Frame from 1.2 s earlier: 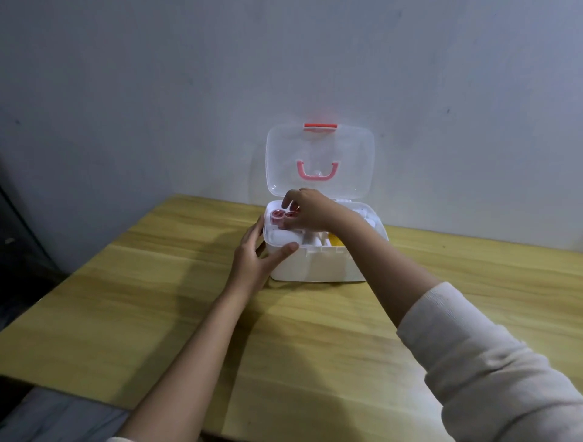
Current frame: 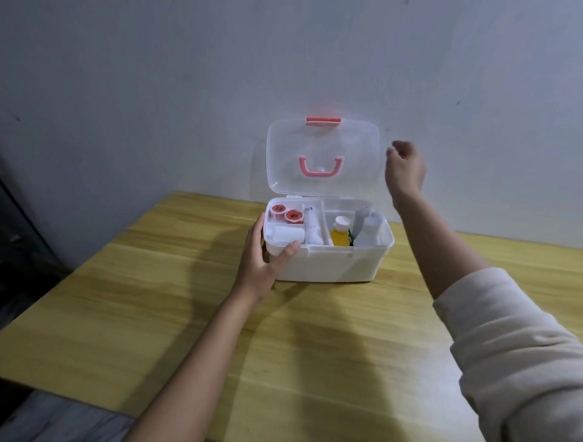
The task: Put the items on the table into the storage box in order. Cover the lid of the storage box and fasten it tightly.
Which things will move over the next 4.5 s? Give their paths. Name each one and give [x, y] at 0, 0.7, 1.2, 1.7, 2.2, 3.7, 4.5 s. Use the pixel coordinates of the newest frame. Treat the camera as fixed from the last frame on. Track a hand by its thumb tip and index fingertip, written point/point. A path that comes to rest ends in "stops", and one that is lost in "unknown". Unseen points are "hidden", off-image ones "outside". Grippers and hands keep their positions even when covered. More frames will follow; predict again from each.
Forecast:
white first-aid storage box with clear lid and red latch: [328, 242] [327, 239] [328, 239] [328, 240] [326, 240] [409, 228] [405, 221]
left hand: [299, 244]/[273, 210] [300, 244]/[275, 210] [299, 243]/[279, 211] [295, 229]/[271, 210] [292, 232]/[279, 212] [381, 214]/[350, 200] [374, 221]/[342, 207]
right hand: [390, 150]/[389, 145] [392, 178]/[381, 176] [394, 213]/[379, 202] [361, 206]/[360, 197] [342, 252]/[354, 209] [429, 236]/[469, 206] [430, 237]/[472, 213]

